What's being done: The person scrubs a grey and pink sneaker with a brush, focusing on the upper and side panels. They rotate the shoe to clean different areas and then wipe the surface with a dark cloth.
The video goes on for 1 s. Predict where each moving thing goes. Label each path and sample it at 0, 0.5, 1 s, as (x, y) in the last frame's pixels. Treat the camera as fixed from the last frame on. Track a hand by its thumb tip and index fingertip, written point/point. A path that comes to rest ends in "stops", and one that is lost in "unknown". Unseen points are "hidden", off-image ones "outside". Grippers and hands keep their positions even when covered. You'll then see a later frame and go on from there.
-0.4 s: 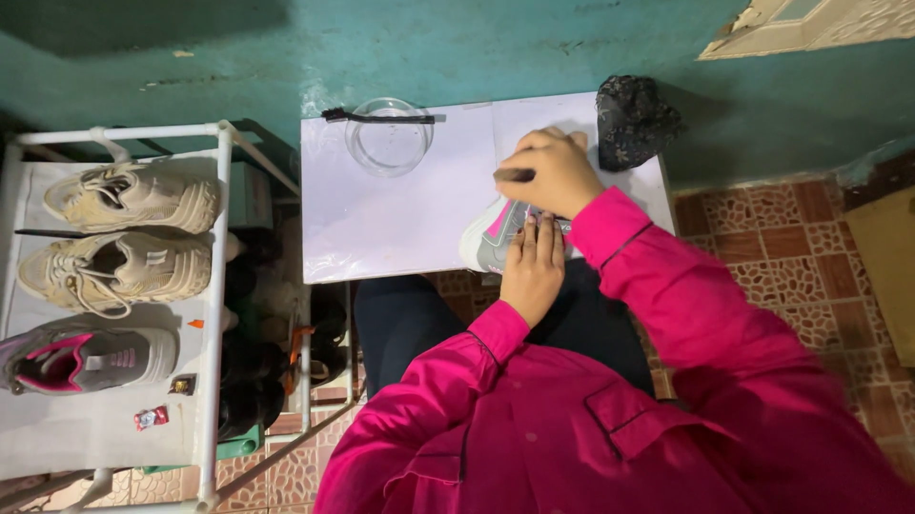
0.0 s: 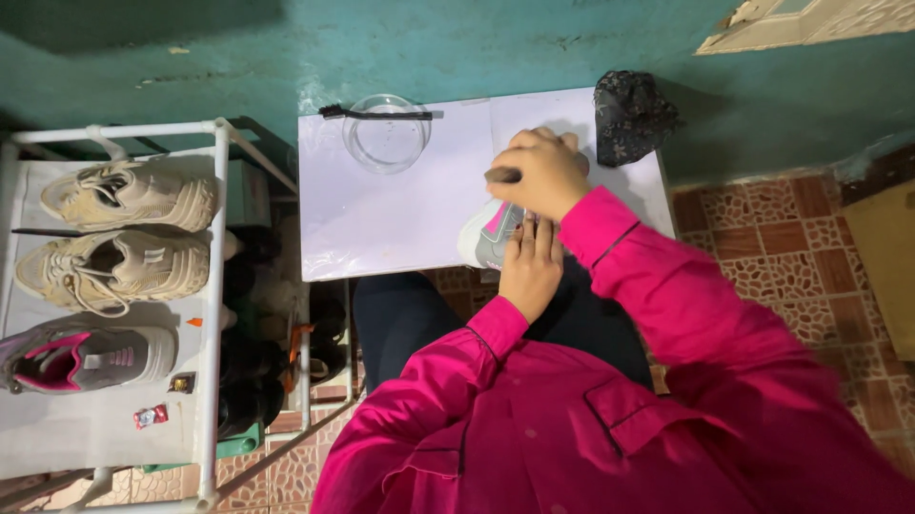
brown-handled scrubbing brush: (503, 176) (471, 239) (487, 208)
grey and pink sneaker: (509, 217) (537, 187) (527, 199)
left hand: (554, 239)/(555, 225) (548, 237)/(553, 228) (545, 251)/(551, 246)
right hand: (491, 187)/(495, 170) (456, 245)/(457, 234) (476, 218)/(470, 203)

